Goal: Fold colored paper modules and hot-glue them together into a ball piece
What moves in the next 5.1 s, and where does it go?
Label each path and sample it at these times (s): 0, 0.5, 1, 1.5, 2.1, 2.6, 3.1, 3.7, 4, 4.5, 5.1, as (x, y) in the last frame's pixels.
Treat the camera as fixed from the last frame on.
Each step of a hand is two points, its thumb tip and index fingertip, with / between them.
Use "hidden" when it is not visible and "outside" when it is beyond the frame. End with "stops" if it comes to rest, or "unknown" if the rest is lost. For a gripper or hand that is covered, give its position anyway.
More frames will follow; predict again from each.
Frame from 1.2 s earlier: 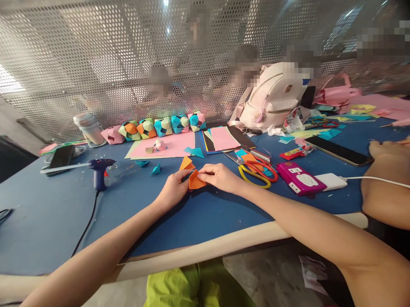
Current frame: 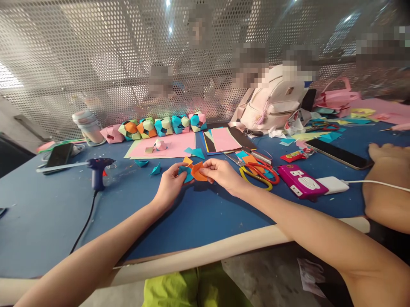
blue folded paper module: (186, 174) (188, 173) (191, 175) (191, 175) (193, 171) (193, 175) (192, 177) stops
orange folded paper module: (199, 172) (197, 175) (199, 175) (198, 176) (209, 159) (200, 179) (199, 180) (196, 173) stops
left hand: (191, 171)/(190, 165) (192, 178)/(198, 167) (199, 184)/(201, 165) (201, 183)/(198, 169) (194, 174)/(192, 165) (197, 178)/(194, 173) (192, 177)/(188, 168) (193, 176)/(189, 174) (193, 178)/(186, 176) (192, 177)/(189, 177) (192, 179)/(193, 177)
right hand: (199, 170)/(203, 171) (198, 171)/(202, 172) (200, 170)/(204, 172) (200, 170)/(203, 170) (215, 156)/(217, 157) (203, 172)/(204, 172) (197, 174)/(198, 174) (196, 176)/(197, 174) (195, 176)/(199, 176) (194, 176)/(201, 181) (200, 176)/(204, 182)

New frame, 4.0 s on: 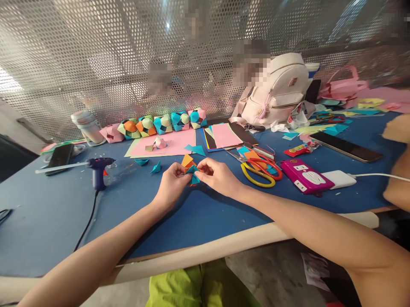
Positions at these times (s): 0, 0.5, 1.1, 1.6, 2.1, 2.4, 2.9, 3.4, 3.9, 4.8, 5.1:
blue folded paper module: (193, 176) (192, 176) (194, 177) (195, 177) (197, 181) (198, 184) (191, 175) (195, 176) (189, 176) (193, 176) (193, 177)
orange folded paper module: (193, 171) (193, 171) (193, 171) (196, 171) (196, 171) (197, 175) (197, 175) (193, 184) (187, 184) hidden hidden
left hand: (193, 175)/(186, 174) (192, 174)/(190, 175) (193, 177)/(194, 174) (195, 178)/(197, 174) (195, 173)/(198, 173) (197, 179)/(196, 180) (190, 174)/(183, 175) (193, 177)/(186, 175) (189, 176)/(182, 173) (197, 174)/(194, 172) (197, 173)/(196, 174)
right hand: (196, 174)/(199, 173) (195, 174)/(202, 178) (200, 173)/(205, 179) (202, 174)/(208, 179) (203, 177)/(208, 179) (203, 179)/(207, 182) (195, 181)/(199, 176) (198, 180)/(204, 182) (200, 162)/(203, 176) (199, 172)/(201, 177) (197, 172)/(200, 176)

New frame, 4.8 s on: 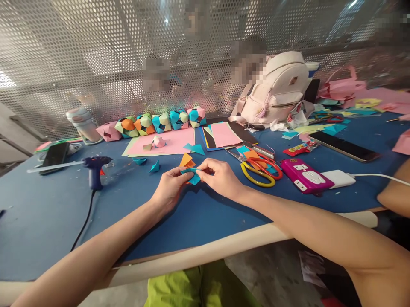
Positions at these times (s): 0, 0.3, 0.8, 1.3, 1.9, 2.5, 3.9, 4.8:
blue folded paper module: (193, 176) (192, 176) (199, 171) outside outside (49, 228) (104, 198) (70, 235)
orange folded paper module: hidden hidden (207, 177) outside outside (52, 238) (103, 209) (79, 240)
dark blue hot glue gun: (95, 167) (95, 167) (95, 167) (94, 166) (97, 164) (92, 194) (111, 202) (113, 183)
left hand: (196, 173)/(194, 172) (197, 172)/(195, 173) (186, 169)/(193, 167) (78, 302)/outside outside/(36, 297) (47, 224)/(57, 220) (109, 195)/(111, 197) (73, 227)/(77, 228)
right hand: (198, 171)/(200, 177) (197, 171)/(199, 176) (190, 161)/(190, 162) (73, 184)/(100, 172) (94, 177)/(103, 170) (86, 213)/(90, 210) (122, 213)/(123, 211) (118, 191)/(123, 191)

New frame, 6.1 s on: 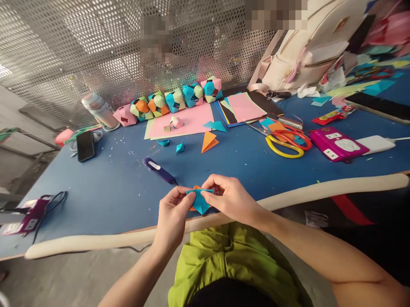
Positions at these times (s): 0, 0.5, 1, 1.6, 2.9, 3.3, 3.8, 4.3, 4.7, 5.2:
blue folded paper module: (201, 201) (203, 211) (201, 214) (204, 216) (194, 199) (188, 206) (153, 205) (143, 205) stops
orange folded paper module: (197, 189) (197, 197) (197, 206) (198, 203) hidden hidden (160, 208) (150, 207) (146, 203) (144, 197)
dark blue hot glue gun: (158, 170) (158, 170) (158, 170) (158, 170) (158, 170) (158, 170) (158, 170) (160, 164) (158, 211) (158, 213)
left hand: (196, 191)/(195, 194) (197, 200)/(196, 206) (198, 203)/(197, 210) (199, 204)/(196, 208) (191, 197)/(189, 196) (185, 200)/(183, 200) (155, 199)/(147, 202) (144, 202)/(136, 202) (143, 202)/(137, 203) (146, 202)/(141, 204)
right hand: (202, 193)/(203, 195) (206, 205)/(202, 204) (208, 205)/(202, 212) (203, 203)/(200, 206) (201, 193)/(196, 198) (192, 197)/(195, 207) (166, 183)/(167, 175) (160, 174)/(160, 178) (167, 218)/(164, 217) (172, 219)/(166, 219)

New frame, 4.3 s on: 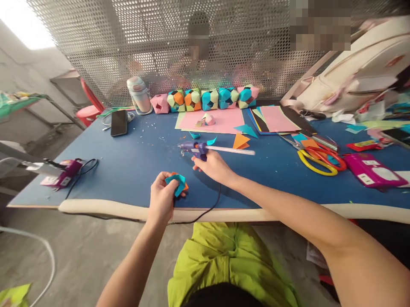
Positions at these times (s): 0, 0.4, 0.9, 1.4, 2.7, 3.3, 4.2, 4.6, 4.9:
blue folded paper module: (178, 183) (175, 182) (175, 183) (179, 183) (180, 183) (190, 197) (220, 209) stops
orange folded paper module: (184, 187) (180, 183) (179, 177) (184, 186) (186, 187) (196, 202) (218, 195) (221, 195) (228, 217)
dark blue hot glue gun: (197, 150) (202, 190) (198, 192) (201, 191) (201, 188) (203, 164) (208, 170) stops
left hand: (180, 181)/(172, 179) (177, 181)/(172, 181) (180, 182)/(175, 183) (182, 182)/(176, 183) (181, 182)/(176, 184) (194, 193)/(185, 194) (218, 198)/(213, 200) stops
right hand: (195, 160)/(194, 164) (207, 199)/(205, 197) (207, 202)/(203, 200) (210, 201)/(205, 200) (208, 196)/(207, 199) (201, 170)/(204, 169) (226, 197)/(226, 203) stops

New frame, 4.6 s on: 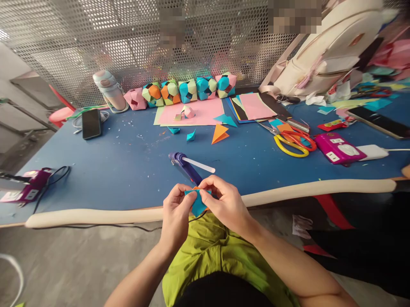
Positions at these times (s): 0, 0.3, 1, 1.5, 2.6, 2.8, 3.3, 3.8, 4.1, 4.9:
blue folded paper module: (198, 203) (196, 204) (169, 192) (164, 192) (170, 205) (182, 209) (205, 210) (211, 204) (214, 205) (229, 202)
orange folded paper module: (197, 189) (204, 210) (175, 196) (172, 194) (178, 209) (189, 214) (203, 194) (211, 193) (214, 193) (240, 209)
dark blue hot glue gun: (184, 165) (184, 165) (183, 162) (186, 191) (182, 158) (184, 160) (188, 163) stops
left hand: (194, 191)/(192, 196) (193, 192)/(191, 198) (165, 183)/(164, 188) (162, 183)/(161, 186) (163, 196)/(161, 201) (174, 199)/(173, 206) (202, 198)/(200, 204) (208, 191)/(207, 198) (211, 193)/(211, 199) (226, 190)/(223, 195)
right hand: (202, 191)/(200, 192) (202, 193)/(199, 195) (187, 171)/(183, 166) (191, 198)/(187, 194) (183, 164)/(186, 162) (189, 169)/(191, 165) (207, 198)/(207, 197) (222, 194)/(214, 198) (224, 194)/(219, 199) (235, 186)/(236, 195)

